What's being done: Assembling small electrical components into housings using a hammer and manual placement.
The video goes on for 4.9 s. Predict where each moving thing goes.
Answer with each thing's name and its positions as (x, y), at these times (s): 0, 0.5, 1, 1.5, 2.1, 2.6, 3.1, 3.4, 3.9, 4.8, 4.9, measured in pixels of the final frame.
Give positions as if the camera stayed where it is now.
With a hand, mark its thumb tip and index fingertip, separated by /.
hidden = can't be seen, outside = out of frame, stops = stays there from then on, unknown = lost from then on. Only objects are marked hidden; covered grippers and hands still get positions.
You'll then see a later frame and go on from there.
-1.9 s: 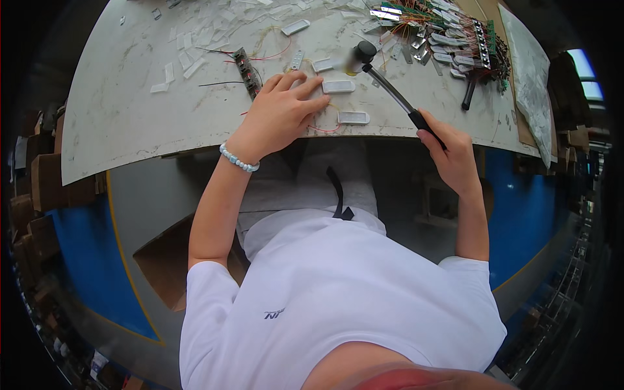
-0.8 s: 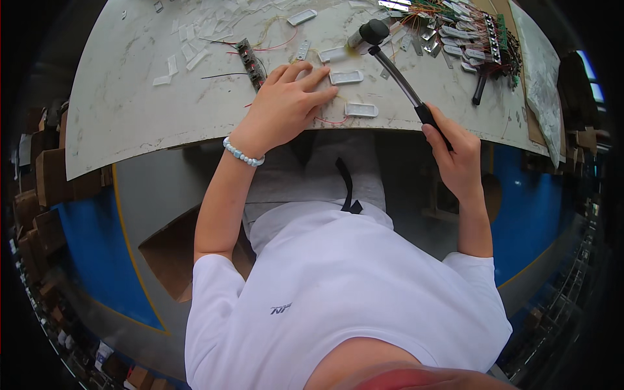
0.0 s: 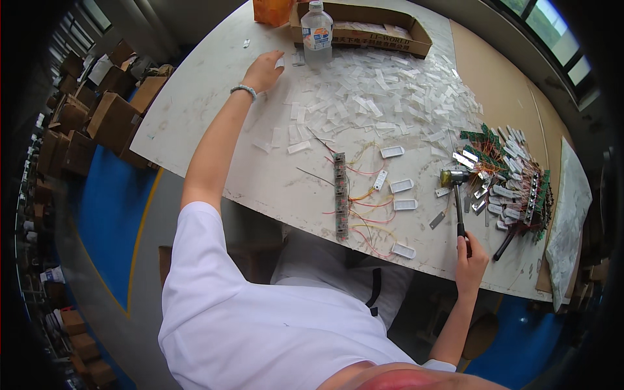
white plastic housing: (280, 62) (280, 61) (409, 167) (406, 180) (405, 182) (394, 186) stops
left hand: (281, 66)/(282, 53) (279, 59)/(278, 51) (398, 157)/(405, 145) (372, 180)/(364, 169) (387, 179)/(386, 174) (380, 170)/(380, 163) (383, 166)/(389, 163) (382, 173)/(388, 169) (374, 179)/(382, 175) (374, 199)/(380, 189) (374, 200)/(379, 190)
right hand: (462, 238)/(465, 234) (466, 229)/(472, 220) (402, 159)/(397, 146) (410, 173)/(406, 164) (408, 168)/(403, 161) (395, 174)/(393, 169) (392, 176)/(392, 172) (393, 177)/(396, 171) (388, 180)/(394, 176) (409, 121)/(414, 118) (408, 113)/(416, 109)

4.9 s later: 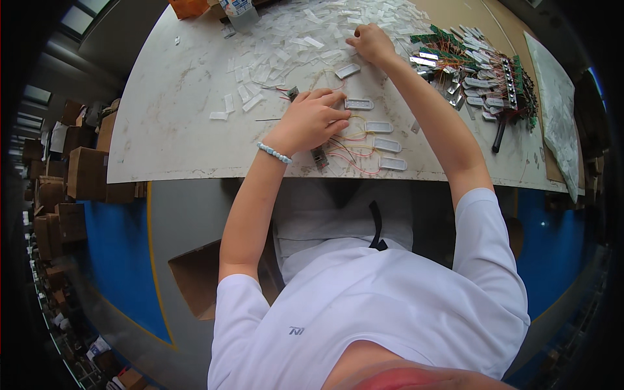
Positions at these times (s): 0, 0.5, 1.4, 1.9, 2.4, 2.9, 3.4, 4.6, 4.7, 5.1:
black-handled mallet: (435, 100) (435, 100) (435, 100) (437, 115) (400, 110) (398, 114) (413, 87) (419, 94) stops
translucent plastic cover: (353, 41) (351, 82) (353, 101) (357, 102) (357, 102) (357, 102) (357, 102) hidden hidden hidden
left hand: (345, 125)/(347, 116) (338, 123)/(343, 115) (338, 122)/(349, 112) (338, 124)/(348, 114) (336, 122)/(347, 112) (335, 121)/(347, 111) (316, 116)/(329, 105) (268, 147)/(271, 137) stops
right hand: (350, 38)/(357, 32) (360, 82)/(357, 72) (360, 106)/(359, 95) (445, 138)/(448, 122) (420, 143)/(417, 124) (422, 144)/(418, 122) (423, 103)/(425, 101) (550, 88)/(552, 87) (528, 66)/(526, 61) (449, 56)/(445, 48)

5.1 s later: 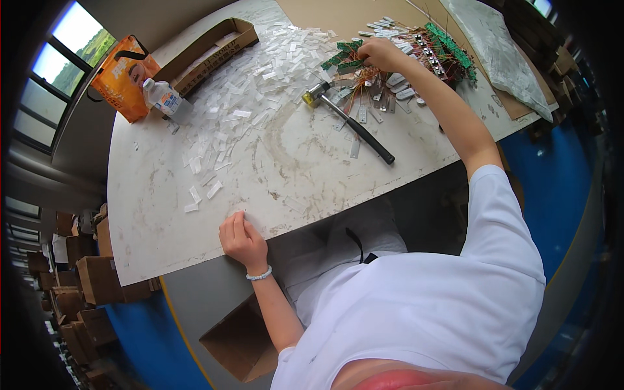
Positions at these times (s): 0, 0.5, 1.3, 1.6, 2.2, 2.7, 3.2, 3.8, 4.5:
green circuit board strip with wires: (359, 63) (363, 18) (353, 0) outside (276, 53) (260, 164) stops
large open cardboard box: (239, 341) (239, 341) (239, 341) (239, 341) (239, 341) (259, 335) (262, 321) (233, 336) (249, 354)
left hand: (242, 221)/(242, 213) (244, 222)/(245, 214) (246, 220)/(245, 212) (250, 217)/(247, 208) (268, 231)/(261, 223) (256, 364)/(243, 374) (247, 369)/(248, 364) (226, 387)/(224, 382) (318, 352)/(322, 343)
right hand: (367, 64)/(361, 57) outside (353, 0)/(354, 1) outside (285, 63)/(279, 50) (280, 192)/(267, 190) (284, 315)/(278, 315) (282, 339)/(278, 340) (283, 354)/(279, 349)

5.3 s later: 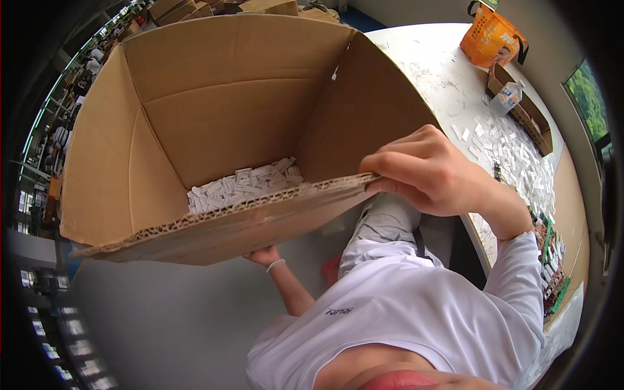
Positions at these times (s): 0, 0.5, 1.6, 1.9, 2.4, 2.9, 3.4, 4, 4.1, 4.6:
large open cardboard box: (239, 146) (356, 67) (441, 57) (431, 49) (442, 47) (446, 44) (457, 41) (431, 46) (431, 47) (391, 52)
left hand: (242, 245)/(243, 230) (192, 173)/(199, 153) unknown
right hand: (373, 183)/(373, 169) (485, 79)/(485, 95) (500, 107)/(481, 110) (500, 112)/(481, 112) (501, 117)/(483, 112) (502, 117)/(483, 111) (506, 123)/(487, 119) (502, 116)/(482, 115) (502, 115)/(482, 115) (485, 101)/(478, 115)

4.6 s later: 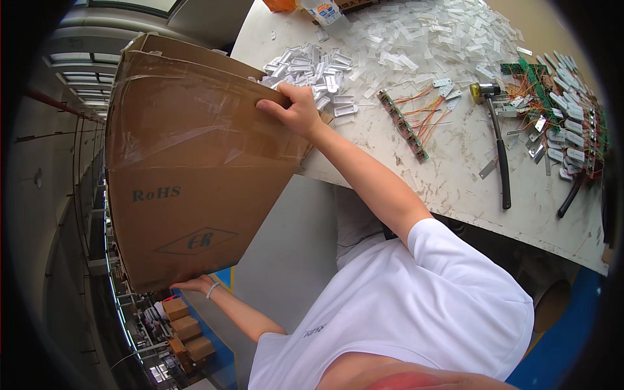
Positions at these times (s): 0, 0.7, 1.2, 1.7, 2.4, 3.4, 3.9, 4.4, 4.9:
green circuit board strip with wires: (403, 126) (403, 126) (403, 126) (403, 126) (403, 126) (403, 126) (404, 127) (384, 127) (384, 127)
large open cardboard box: (200, 161) (191, 180) (196, 203) (242, 227) (277, 229) (263, 239) stops
white plastic housing: hidden hidden hidden hidden hidden hidden (305, 121) (426, 146) (470, 146)
left hand: (168, 288)/(169, 271) (205, 291)/(202, 274) (247, 271)/(245, 257) (302, 273)/(309, 269) (347, 298)/(353, 296) (251, 207)/(244, 201) (314, 118)/(314, 111) (418, 139)/(424, 128) (433, 106)/(435, 104)
right hand: (257, 105)/(283, 106) (213, 140)/(247, 122) (208, 203)/(211, 167) (227, 261)/(224, 250) (286, 235)/(286, 232) (322, 235)/(328, 228) (416, 156)/(422, 145) (441, 144)/(441, 129) (480, 139)/(477, 131)

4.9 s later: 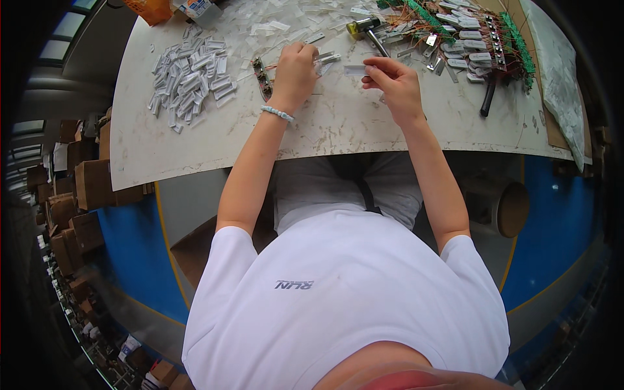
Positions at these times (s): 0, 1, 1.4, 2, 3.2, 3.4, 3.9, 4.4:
white plastic housing: (357, 69) (332, 98) stops
translucent plastic cover: hidden hidden hidden hidden hidden hidden (302, 19) (341, 85)
left hand: (312, 56)/(314, 53) (323, 92)/(327, 75) (326, 89)/(332, 75) (327, 89)/(335, 79) (323, 113)/(330, 104) stops
right hand: (368, 66)/(363, 62) (348, 95)/(345, 90) (350, 94)/(349, 90) (350, 93)/(346, 90) (348, 94)/(354, 88) (343, 85)/(348, 79) (296, 19)/(299, 14) (349, 87)/(348, 80)

